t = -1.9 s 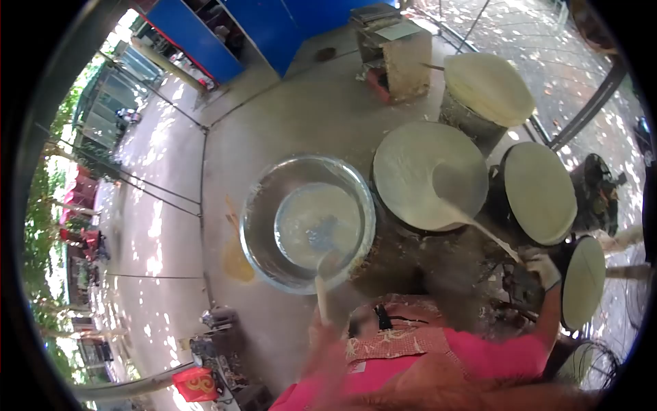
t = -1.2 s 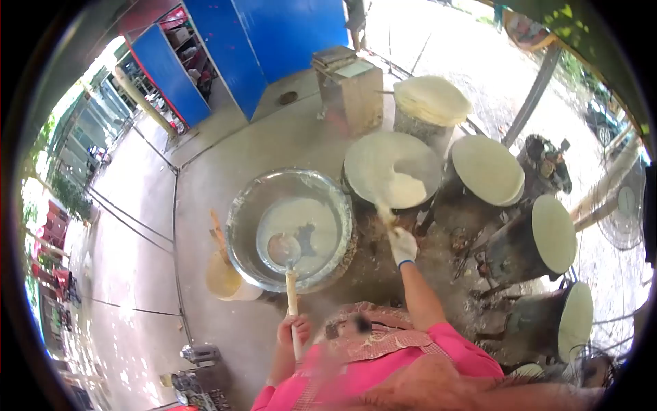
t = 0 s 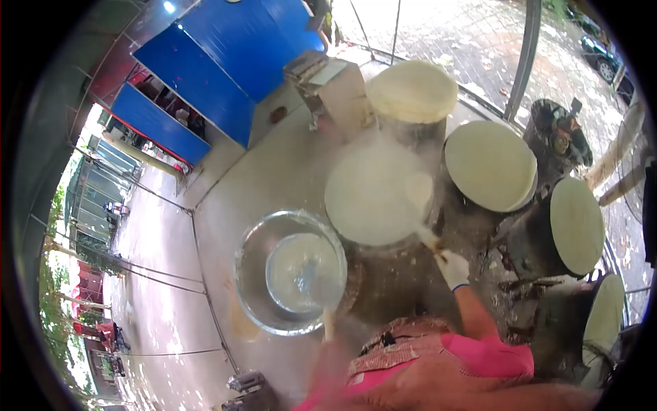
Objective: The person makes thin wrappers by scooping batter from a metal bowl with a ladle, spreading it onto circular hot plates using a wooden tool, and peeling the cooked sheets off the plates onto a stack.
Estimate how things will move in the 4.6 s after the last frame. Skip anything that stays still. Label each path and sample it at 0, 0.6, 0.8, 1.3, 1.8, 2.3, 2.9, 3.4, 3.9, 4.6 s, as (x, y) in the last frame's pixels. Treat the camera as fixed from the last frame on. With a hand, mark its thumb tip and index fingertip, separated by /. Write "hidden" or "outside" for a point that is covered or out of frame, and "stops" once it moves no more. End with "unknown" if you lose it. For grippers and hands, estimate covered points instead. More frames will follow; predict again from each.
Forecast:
metal ladle with wooden handle: (328, 316) (315, 319) (313, 314) (315, 284) (362, 236) (360, 271) (479, 311) (516, 286) (506, 280) (510, 296)
long flat wooden spreader: (423, 233) (431, 208) (395, 240) (412, 197) (405, 229) (406, 257) (552, 307) (560, 317) (549, 251) (589, 170)
thin round cooked wrapper: (577, 226) (577, 226) (577, 226) (577, 226) (577, 226) (577, 226) (577, 226) (577, 226) (578, 228) (592, 204)
left hand: (323, 344)/(321, 353) (318, 338)/(315, 346) (316, 332)/(313, 340) (317, 300)/(312, 307) (368, 235)/(370, 246) (355, 283)/(352, 292) (465, 319)/(474, 321) (507, 290)/(507, 295) (498, 288)/(499, 294) (499, 311)/(508, 314)
right hand: (435, 251)/(438, 250) (435, 215)/(430, 219) (412, 243)/(411, 243) (441, 218)/(444, 218) (424, 261)/(427, 260) (427, 295)/(434, 292) (537, 345)/(535, 346) (546, 356)/(546, 361) (568, 290)/(575, 279) (619, 203)/(619, 201)

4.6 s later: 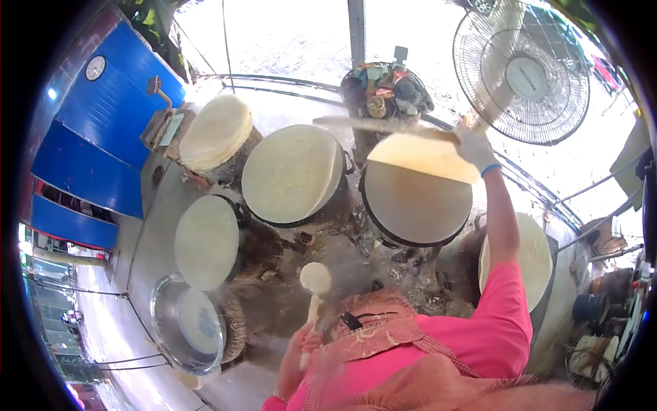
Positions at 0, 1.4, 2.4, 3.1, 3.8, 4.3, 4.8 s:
metal ladle with wooden handle: (313, 306) (223, 313) (179, 335) (197, 327) (111, 352) (164, 374) (151, 346)
long flat wooden spreader: (388, 126) (207, 62) (164, 248) (177, 318) (121, 304) (184, 341) (199, 327)
thin round cooked wrapper: (423, 157) (183, 112) (215, 131) stops
left hand: (307, 323)/(314, 325) (228, 321)/(230, 322) (184, 340)/(187, 345) (200, 325)/(203, 326) (120, 357)/(121, 356) (167, 376)/(169, 382) (160, 360)/(161, 368)
right hand: (459, 141)/(459, 138) (207, 88)/(207, 95) (176, 227)/(183, 221) (179, 311)/(182, 303) (136, 301)/(136, 294) (199, 335)/(200, 327) (227, 342)/(232, 334)

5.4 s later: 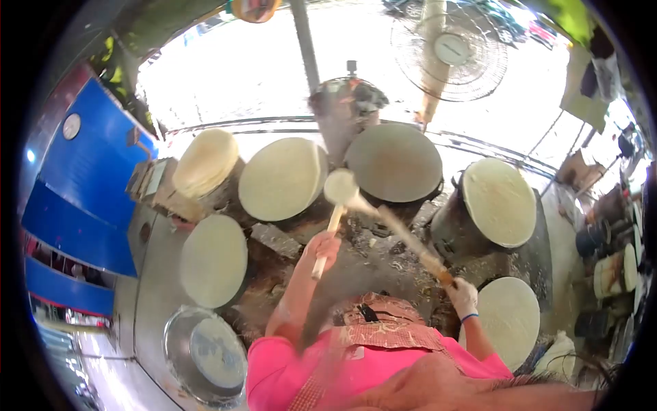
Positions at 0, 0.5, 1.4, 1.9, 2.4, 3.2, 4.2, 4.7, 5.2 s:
metal ladle with wooden handle: (335, 218) (384, 145) (323, 192) (331, 191) (331, 201) (322, 239) (304, 249) (276, 251) (281, 252)
long flat wooden spreader: (409, 239) (428, 167) (397, 149) (415, 147) (394, 161) (392, 165) (429, 197) (386, 206) (406, 187)
left hand: (329, 231)/(338, 229) (379, 160)/(379, 141) (314, 216)/(316, 196) (325, 224)/(320, 203) (335, 233)/(325, 217) (328, 265)/(317, 248) (303, 279)/(299, 263) (267, 285)/(271, 265) (274, 283)/(284, 269)
right hand: (447, 285)/(453, 283) (443, 208)/(446, 204) (409, 180)/(411, 179) (429, 175)/(427, 177) (424, 183)/(422, 182) (429, 171)/(426, 171) (476, 208)/(475, 210) (389, 238)/(394, 240) (409, 212)/(410, 216)

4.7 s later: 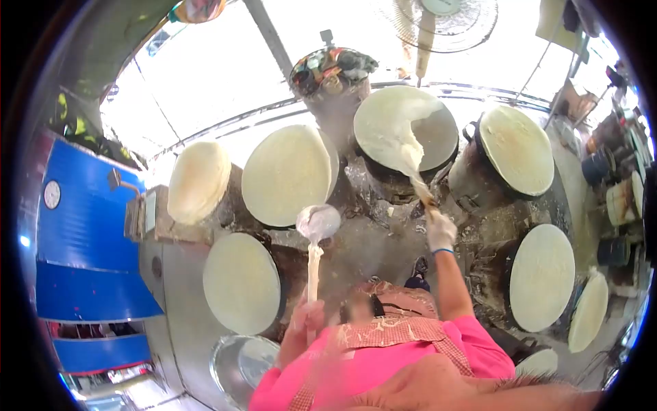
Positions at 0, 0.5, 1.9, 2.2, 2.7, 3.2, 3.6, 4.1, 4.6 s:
metal ladle with wooden handle: (314, 262) (323, 264) (375, 234) (354, 221) (354, 199) (398, 153) (393, 195) (432, 205) (439, 178)
long flat wooden spreader: (417, 180) (435, 156) (418, 127) (424, 137) (436, 138) (426, 161) (418, 158) (465, 146) (463, 122)
left hand: (316, 304)/(312, 279) (326, 302)/(330, 280) (373, 250)/(368, 257) (375, 229)/(368, 236) (355, 222)/(346, 230) (410, 162)/(403, 163) (390, 205)/(386, 215) (425, 216)/(436, 213) (425, 188)/(424, 190)
right hand: (428, 214)/(432, 215) (444, 183)/(445, 186) (442, 159)/(442, 157) (443, 179)/(440, 179) (464, 160)/(468, 163) (445, 193)/(448, 195) (447, 217)/(455, 205) (487, 191)/(493, 193) (494, 158)/(499, 157)

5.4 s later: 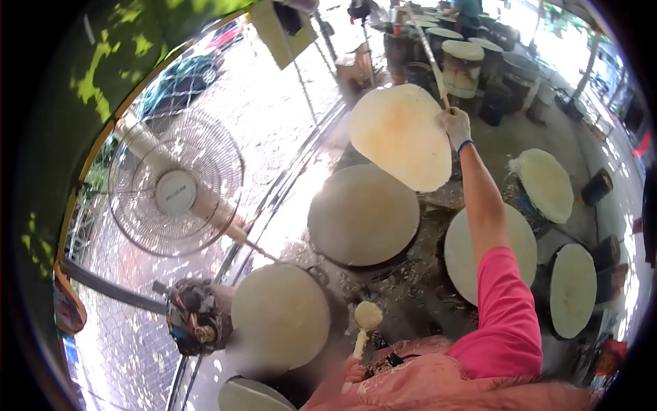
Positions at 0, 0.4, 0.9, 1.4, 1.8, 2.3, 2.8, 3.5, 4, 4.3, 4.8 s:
metal ladle with wooden handle: (361, 339) (423, 321) (459, 314) (466, 340) (488, 362) (523, 389) (510, 402) (503, 399) (502, 399) (498, 402) (502, 397)
long flat wooden spreader: (431, 60) (590, 130) (593, 192) (593, 251) (577, 366) (560, 374) (578, 308) (551, 317) (555, 281) (602, 290) (559, 314)
thin round cooked wrapper: (400, 136) (533, 146) (549, 186) stops
thin round cooked wrapper: (573, 290) (573, 290) (573, 290) (573, 290) (573, 290) (573, 290) (586, 304) (581, 298) (581, 298) (583, 299) (580, 292)
left hand: (363, 353)/(363, 359) (430, 315)/(434, 321) (461, 305)/(469, 309) (456, 357)/(468, 350) (468, 383)/(465, 397) (514, 398)/(520, 397) outside (495, 410)/(504, 405) (497, 410)/(504, 405) outside (493, 409)/outside
right hand: (441, 112)/(439, 115) (570, 150)/(567, 152) (576, 206)/(575, 211) (589, 288)/(584, 293) (562, 391)/(559, 395) (556, 405)/(560, 402) (588, 334)/(587, 333) (559, 347)/(558, 346) (552, 327)/(551, 325) (588, 314)/(587, 311) (587, 319)/(587, 316)

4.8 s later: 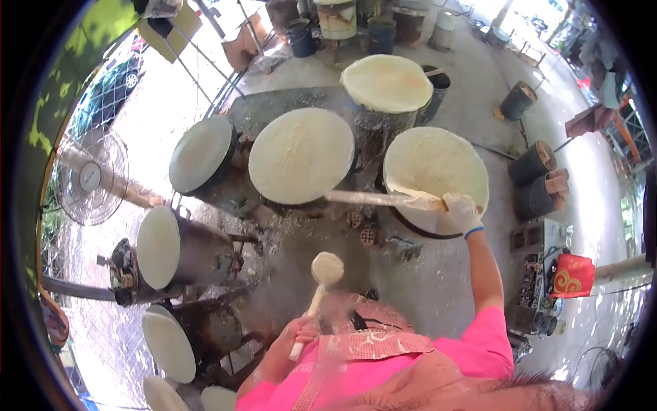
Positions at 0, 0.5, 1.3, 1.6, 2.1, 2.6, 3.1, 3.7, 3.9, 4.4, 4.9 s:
metal ladle with wooden handle: (316, 300) (301, 267) (303, 236) (302, 231) (286, 253) (263, 344) outside outside outside outside outside
long flat wooden spreader: (388, 200) (512, 121) (462, 66) (450, 55) (441, 60) (384, 223) outside outside outside outside outside
thin round cooked wrapper: (435, 177) (466, 128) (420, 56) (388, 71) (388, 82) hidden hidden hidden hidden hidden hidden
left hand: (308, 314)/(301, 326) (296, 277)/(291, 281) (296, 260)/(299, 264) (297, 250)/(303, 253) (283, 263)/(288, 264) (275, 348)/(274, 341) outside outside outside outside outside
right hand: (449, 207)/(448, 203) (513, 123)/(516, 123) (447, 23)/(448, 29) (432, 77)/(432, 79) (434, 86)/(439, 90) (270, 148)/(273, 148) (281, 384)/(275, 379) outside outside outside outside

